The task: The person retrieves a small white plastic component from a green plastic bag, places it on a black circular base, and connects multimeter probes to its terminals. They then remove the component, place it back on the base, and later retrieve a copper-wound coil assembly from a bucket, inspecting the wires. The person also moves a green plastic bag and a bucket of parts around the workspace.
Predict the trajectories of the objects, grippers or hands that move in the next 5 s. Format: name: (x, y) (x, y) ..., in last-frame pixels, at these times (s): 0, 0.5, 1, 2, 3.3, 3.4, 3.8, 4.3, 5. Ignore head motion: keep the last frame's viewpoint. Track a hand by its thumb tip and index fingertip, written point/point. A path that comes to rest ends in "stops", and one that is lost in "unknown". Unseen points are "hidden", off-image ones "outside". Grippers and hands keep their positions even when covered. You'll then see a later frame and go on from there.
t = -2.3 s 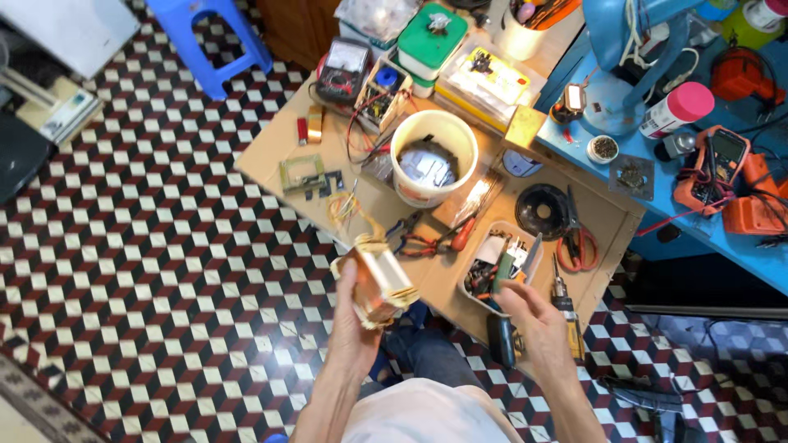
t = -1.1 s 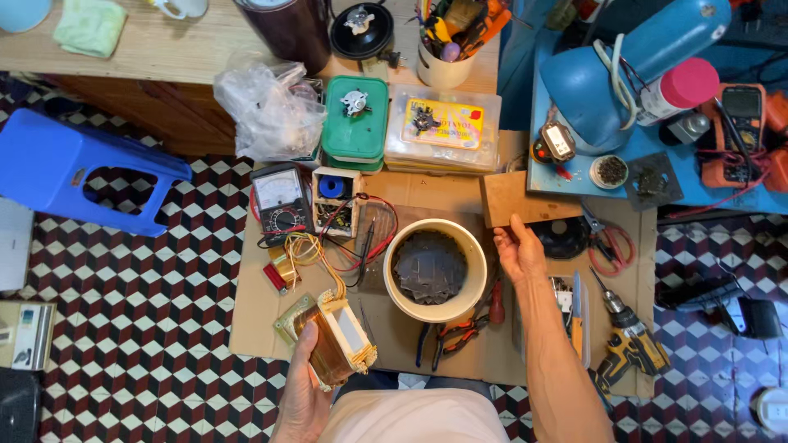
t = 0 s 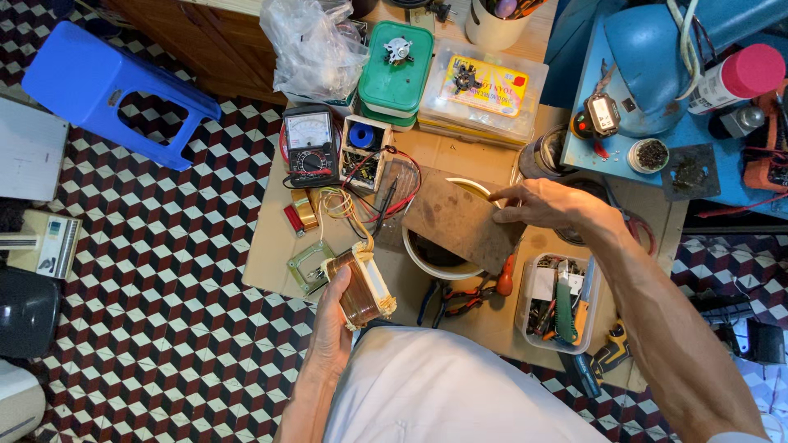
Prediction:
copper-wound transformer coil: (361, 287) (428, 240) (470, 219) (480, 211) (478, 207) (472, 206) (485, 209) (472, 218) (472, 218)
flat brown rectangular board: (462, 221) (471, 227) (484, 242) stops
bunch of yellow and white lead wires: (337, 204) (443, 147) (532, 174) (557, 221) (559, 218) (541, 223) (549, 224) (569, 231) (566, 248)
left hand: (341, 271)/(357, 261) (438, 235)/(418, 210) (485, 245)/(459, 171) (463, 212)/(454, 217) (464, 230)/(468, 188) (468, 232)/(468, 178) (477, 238)/(498, 182) (584, 231)/(576, 210) (567, 232)/(576, 216)
right hand: (497, 217)/(494, 197) (468, 265)/(476, 198) (507, 267)/(519, 244) (504, 231)/(512, 206) (524, 235)/(528, 219) (559, 239)/(555, 231) (555, 230)/(549, 223) (553, 257)/(554, 238) (571, 261)/(564, 247)

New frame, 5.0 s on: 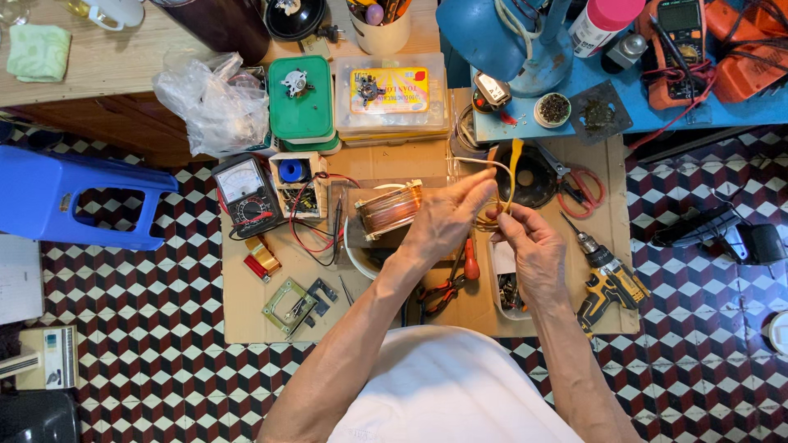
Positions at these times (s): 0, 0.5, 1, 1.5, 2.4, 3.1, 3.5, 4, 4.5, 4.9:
bunch of yellow and white lead wires: (495, 209) (495, 212) (489, 210) (490, 211) (498, 220) (513, 225) (533, 275) (533, 235) (547, 255) (553, 248)
left hand: (485, 195)/(493, 176) (485, 208)/(481, 212) (480, 206)/(484, 210) (494, 214)/(496, 223) (487, 212)/(490, 237) (470, 203)/(480, 212) (517, 219)/(529, 228) (478, 263)/(478, 258) (467, 252)/(480, 248) (468, 238)/(473, 239)
right hand: (505, 220)/(498, 208) (507, 222)/(505, 205) (500, 222)/(497, 206) (500, 228)/(498, 218) (508, 209)/(502, 208) (545, 198)/(529, 208) (573, 286)/(564, 279) (605, 218)/(601, 204) (625, 243)/(617, 235) (645, 247)/(642, 242)

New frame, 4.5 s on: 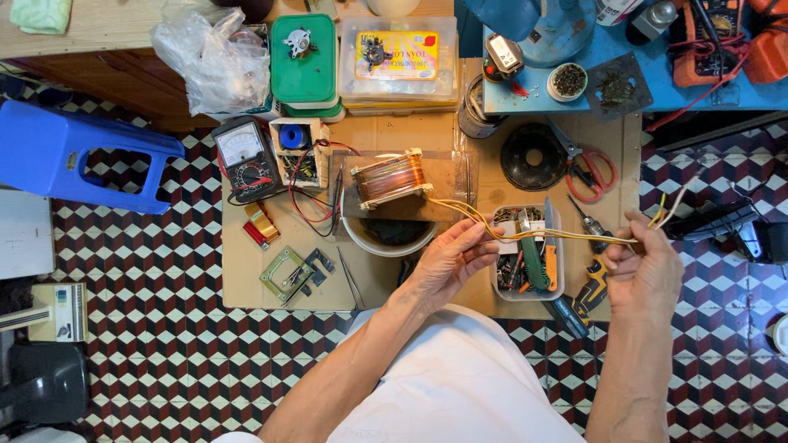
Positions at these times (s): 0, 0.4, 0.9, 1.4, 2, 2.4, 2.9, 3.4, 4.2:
bunch of yellow and white lead wires: (557, 234) (563, 226) (575, 223) (569, 216) (494, 181) (480, 177) (474, 188) (491, 219) (485, 205)
left hand: (473, 225)/(487, 222) (476, 211)/(480, 213) (440, 196)/(445, 198) (448, 196)/(453, 205) (455, 208)/(458, 202) (432, 210)/(439, 202) (433, 206)/(439, 207) (448, 207)/(461, 211) (451, 208)/(462, 211)
right hand: (639, 226)/(632, 217) (661, 230)/(658, 226) (652, 233)/(659, 227) (654, 228)/(651, 226) (520, 222)/(523, 198) (450, 204)/(449, 190) (457, 208)/(458, 209) (515, 216)/(502, 224) (472, 208)/(462, 201)

